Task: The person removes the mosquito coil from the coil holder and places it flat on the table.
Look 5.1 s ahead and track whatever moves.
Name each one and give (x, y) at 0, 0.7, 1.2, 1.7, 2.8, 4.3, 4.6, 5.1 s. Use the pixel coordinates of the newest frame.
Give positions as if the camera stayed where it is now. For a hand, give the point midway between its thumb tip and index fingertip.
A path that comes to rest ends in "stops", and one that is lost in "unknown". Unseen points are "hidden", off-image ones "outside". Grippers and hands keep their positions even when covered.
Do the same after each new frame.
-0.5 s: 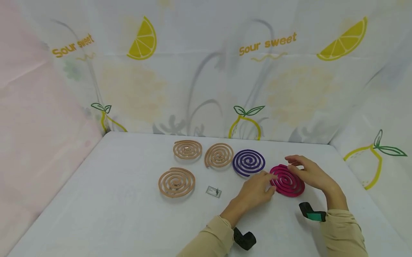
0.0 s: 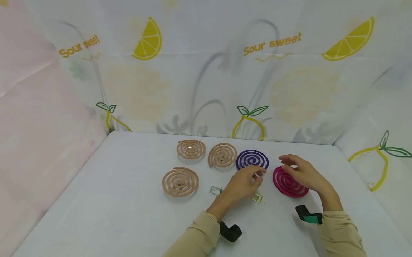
left hand: (261, 176) (245, 172) (232, 172) (216, 172) (188, 165) (164, 171) (163, 174) (162, 178)
right hand: (279, 164) (263, 165) (255, 167) (247, 169) (223, 173) (192, 180) (192, 182) (191, 183)

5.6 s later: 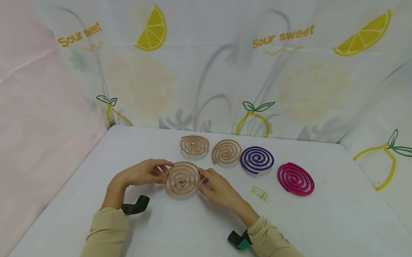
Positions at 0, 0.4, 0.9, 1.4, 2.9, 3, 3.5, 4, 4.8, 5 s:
tan mosquito coil: (182, 178) (181, 178) (181, 176) (187, 172) (222, 167) (225, 167) (233, 165) (242, 164) (256, 163) (258, 164)
left hand: (166, 175) (166, 174) (167, 171) (172, 165) (203, 160) (206, 159) (215, 158) (224, 157) (235, 158) (237, 158)
right hand: (194, 178) (193, 178) (193, 176) (199, 170) (231, 161) (234, 160) (242, 157) (251, 156) (262, 156) (265, 155)

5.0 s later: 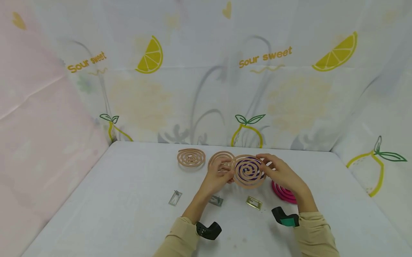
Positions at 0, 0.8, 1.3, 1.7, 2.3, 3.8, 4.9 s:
tan mosquito coil: (248, 171) (256, 173) (261, 173) (265, 173) (272, 174) (286, 178) (290, 184)
left hand: (230, 167) (237, 168) (242, 168) (246, 169) (252, 170) (268, 176) (273, 176)
right hand: (255, 162) (263, 163) (267, 162) (272, 162) (279, 162) (293, 165) (300, 177)

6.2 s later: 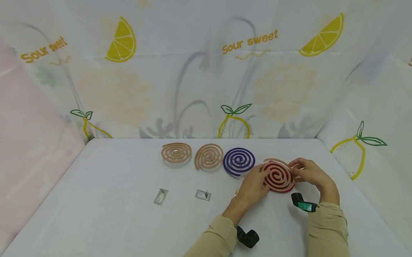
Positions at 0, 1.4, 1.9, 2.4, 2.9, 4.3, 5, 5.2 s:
left hand: (266, 178) (267, 179) (267, 178) (266, 178) (266, 178) (247, 159) (240, 159) (239, 159)
right hand: (287, 169) (285, 170) (285, 171) (284, 169) (283, 160) (256, 156) (248, 158) (248, 159)

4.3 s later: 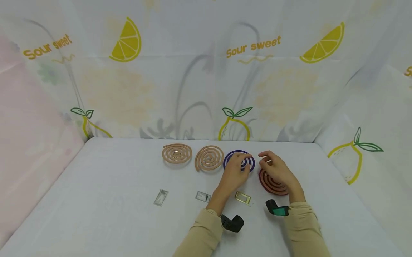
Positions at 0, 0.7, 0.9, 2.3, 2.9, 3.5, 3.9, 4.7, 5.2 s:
purple mosquito coil: (239, 162) (239, 162) (240, 163) (242, 162) (242, 163) (243, 161) (243, 161) (245, 159) (246, 156)
left hand: (247, 161) (241, 161) (240, 161) (234, 162) (234, 162) (235, 159) (235, 157) (235, 154) (230, 152)
right hand: (257, 159) (249, 160) (248, 161) (251, 161) (251, 161) (251, 161) (252, 160) (255, 158) (257, 154)

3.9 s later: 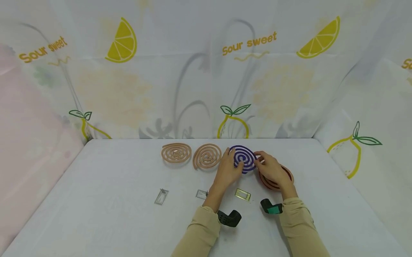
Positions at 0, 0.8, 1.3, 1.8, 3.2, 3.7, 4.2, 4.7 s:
purple mosquito coil: (242, 158) (244, 156) (245, 154) (249, 154) (252, 156) (254, 158) (257, 160) (261, 163)
left hand: (234, 155) (234, 152) (229, 150) (230, 151) (234, 154) (236, 155) (239, 158) (244, 161)
right hand: (251, 158) (254, 155) (257, 152) (260, 149) (263, 149) (264, 150) (267, 152) (270, 155)

